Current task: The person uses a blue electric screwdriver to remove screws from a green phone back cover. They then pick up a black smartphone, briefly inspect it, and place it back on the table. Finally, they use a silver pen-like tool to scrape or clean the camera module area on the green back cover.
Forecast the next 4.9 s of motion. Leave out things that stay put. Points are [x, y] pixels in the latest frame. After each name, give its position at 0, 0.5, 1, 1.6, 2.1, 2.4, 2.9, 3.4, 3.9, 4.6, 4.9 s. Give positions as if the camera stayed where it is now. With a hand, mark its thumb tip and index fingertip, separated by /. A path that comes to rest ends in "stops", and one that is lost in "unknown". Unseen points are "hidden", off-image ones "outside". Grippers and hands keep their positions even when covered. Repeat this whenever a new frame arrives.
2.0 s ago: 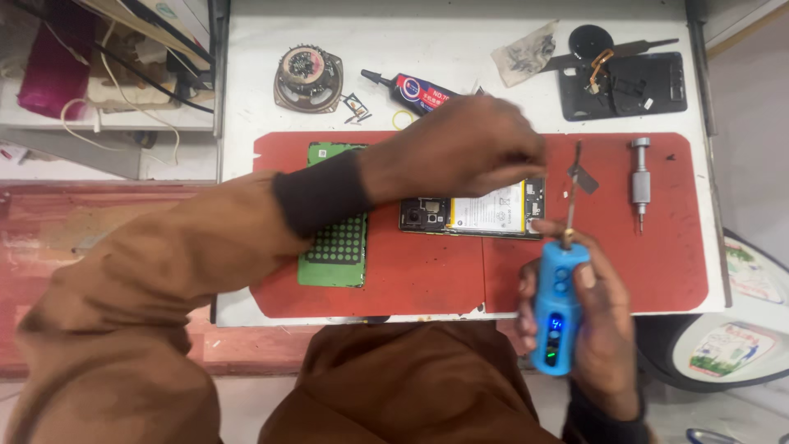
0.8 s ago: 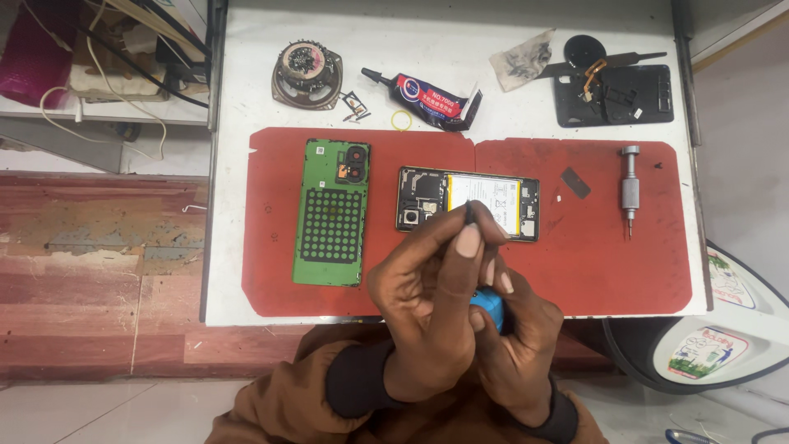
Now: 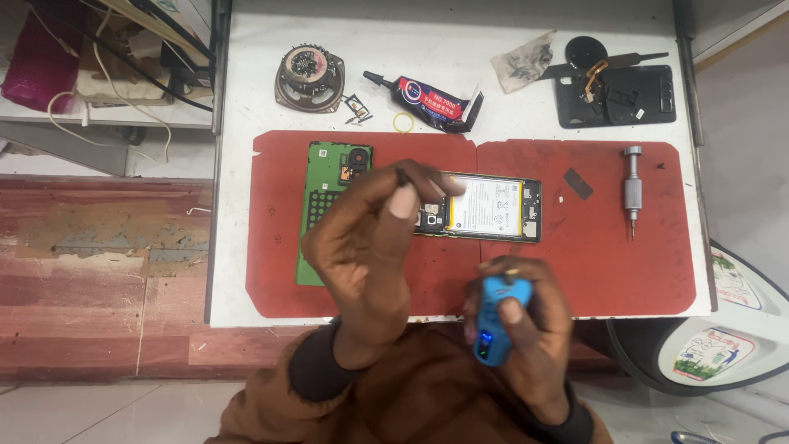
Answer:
blue electric screwdriver: [501, 317] [569, 300] [586, 300] [606, 301] [504, 335] [457, 335] [451, 346] [451, 348] [459, 342] [470, 333] [470, 331]
green phone back cover: [333, 212] [333, 212] [333, 212] [323, 202] [295, 178] [295, 178] [273, 161] [280, 160] [289, 160] [311, 168] [327, 172]
left hand: [412, 201]/[436, 194] [496, 282]/[503, 267] [351, 213]/[293, 177] [341, 211]/[320, 175] [316, 191]/[318, 141] [288, 189]/[344, 131] [282, 169]/[327, 103] [297, 167]/[348, 108] [303, 168]/[357, 112] [326, 170]/[404, 141] [342, 174]/[423, 161]
right hand: [507, 300]/[494, 271] [528, 268]/[576, 268] outside/[787, 262] [622, 295]/[632, 237] [495, 321]/[494, 277] [440, 335]/[435, 257] [428, 351]/[420, 276] [430, 355]/[416, 285] [437, 342]/[423, 280] [446, 332]/[440, 263] [444, 329]/[441, 260]

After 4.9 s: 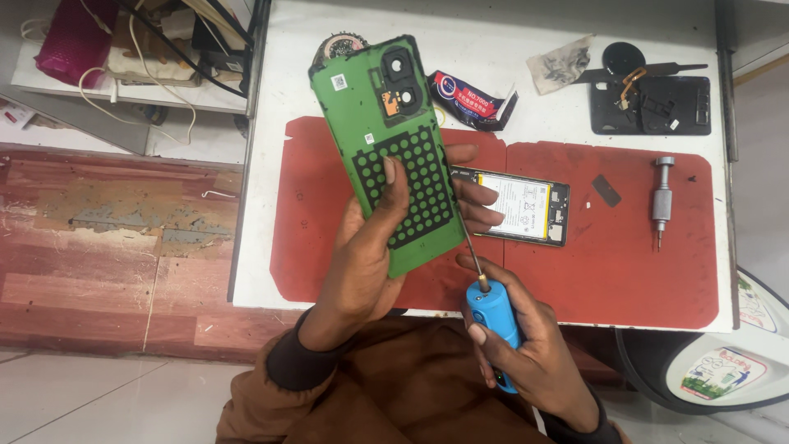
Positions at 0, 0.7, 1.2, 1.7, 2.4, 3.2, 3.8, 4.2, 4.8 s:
green phone back cover: [388, 157] [407, 174] [423, 198] [429, 205] [438, 220] [438, 219] [435, 219] [425, 222] [413, 248]
left hand: [389, 162]/[465, 155] [408, 179]/[474, 188] [423, 200]/[483, 208] [438, 209]/[487, 195] [453, 239]/[477, 198] [452, 237]/[476, 193] [452, 236]/[474, 191] [448, 246]/[470, 187] [440, 236]/[462, 182]
right hand: [468, 326]/[466, 258] [470, 324]/[474, 259] [468, 321]/[471, 269] [473, 323]/[476, 271] [474, 320]/[482, 254] stops

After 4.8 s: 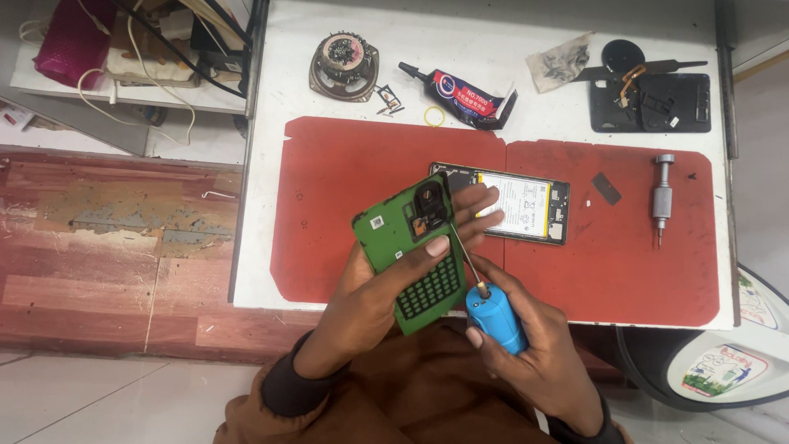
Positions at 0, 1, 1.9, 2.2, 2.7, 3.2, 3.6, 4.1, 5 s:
blue electric screwdriver: [497, 326] [509, 323] [497, 323] [499, 321] [499, 320] [521, 312] [533, 308] [508, 307] [463, 369]
green phone back cover: [412, 252] [422, 261] [426, 266] [432, 270] [436, 277] [430, 282] [423, 351] [378, 260] [312, 205]
left hand: [439, 240]/[461, 185] [450, 244]/[475, 193] [451, 246]/[482, 216] [455, 251]/[485, 221] [460, 259]/[491, 230] [455, 266]/[453, 176] [409, 234]/[487, 209] [444, 251]/[466, 219] [336, 188]/[375, 206]
right hand: [469, 330]/[478, 257] [483, 322]/[495, 257] [473, 323]/[481, 266] [473, 320]/[480, 268] [476, 318]/[486, 263] [498, 306]/[517, 250] [492, 308]/[525, 242] [486, 287]/[510, 237] [436, 369]/[426, 323]

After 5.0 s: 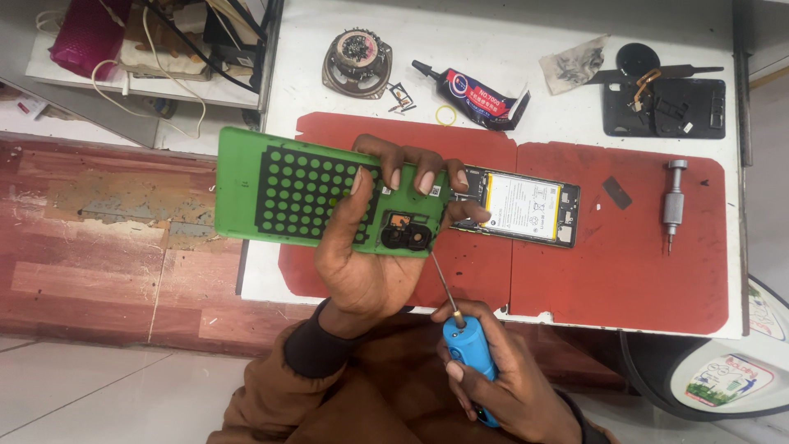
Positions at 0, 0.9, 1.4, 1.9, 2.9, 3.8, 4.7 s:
blue electric screwdriver: [471, 364] [471, 358] [495, 347] [480, 346] [476, 346] [476, 343] [479, 334]
green phone back cover: [330, 194] [338, 202] [311, 207] [327, 200] [340, 194] [361, 187] [397, 190]
left hand: [355, 178]/[393, 197] [360, 182]/[403, 201] [340, 198]/[384, 205] [349, 188]/[401, 204] [349, 179]/[411, 203] [375, 169]/[446, 199] [419, 179]/[474, 199]
right hand: [445, 363]/[435, 317] [445, 352]/[439, 303] [471, 347]/[466, 297] [457, 344]/[449, 291] [451, 345]/[446, 295] [452, 344]/[448, 290] [458, 335]/[456, 282]

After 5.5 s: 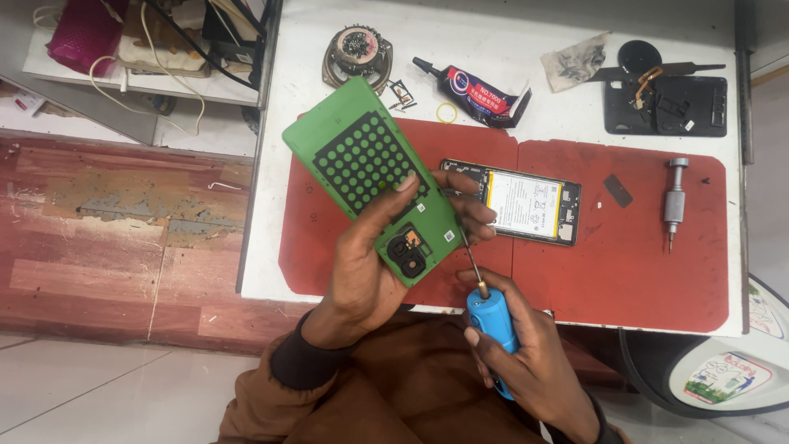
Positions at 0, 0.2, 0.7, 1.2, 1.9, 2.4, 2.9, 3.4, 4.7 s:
blue electric screwdriver: [493, 334] [500, 336] [506, 337] [505, 334] [526, 322] [507, 331] [509, 326] stops
green phone back cover: [374, 181] [370, 179] [368, 177] [405, 197] [432, 233] [423, 230] [442, 245] [448, 251] [454, 256]
left hand: [403, 177]/[466, 183] [390, 170]/[459, 180] [378, 163]/[449, 184] [428, 188]/[483, 220] [464, 230]/[498, 238] [447, 224]/[493, 195] [470, 245]/[510, 216] [477, 250]/[500, 203] [477, 257]/[503, 197]
right hand: [467, 331]/[463, 275] [475, 336]/[468, 272] [484, 342]/[472, 279] [481, 337]/[482, 277] [499, 311]/[507, 254] [482, 335]/[490, 272] [483, 326]/[486, 283] [484, 320]/[490, 272] [484, 318]/[491, 274]

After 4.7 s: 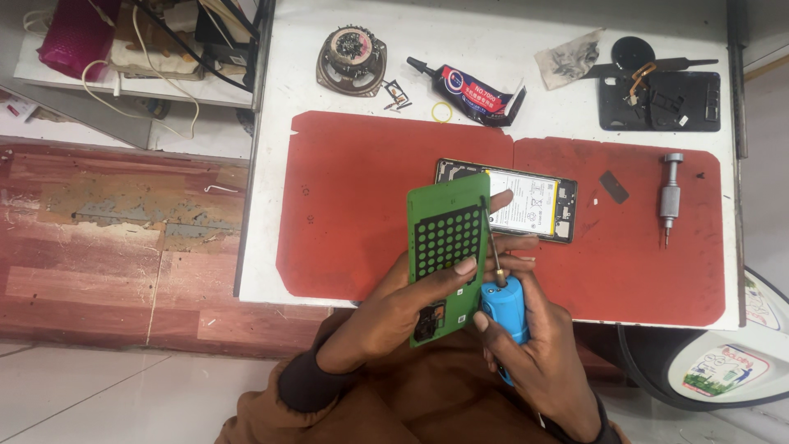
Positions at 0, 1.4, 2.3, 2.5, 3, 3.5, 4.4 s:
blue electric screwdriver: [505, 321] [515, 300] [518, 316] [526, 314] [512, 331] [474, 322] [466, 321]
green phone back cover: [448, 257] [444, 276] [436, 254] [424, 266] [363, 230] [354, 229] [354, 229]
left hand: [470, 258]/[497, 196] [465, 283]/[474, 202] [451, 267]/[475, 216] [440, 262]/[457, 217] [374, 202]/[372, 145] [463, 246]/[487, 251] [452, 253]/[477, 263]
right hand: [480, 317]/[486, 272] [492, 305]/[508, 246] [489, 323]/[487, 249] [498, 318]/[499, 250] [503, 305]/[484, 253] [459, 314]/[469, 249] [440, 310]/[458, 282]

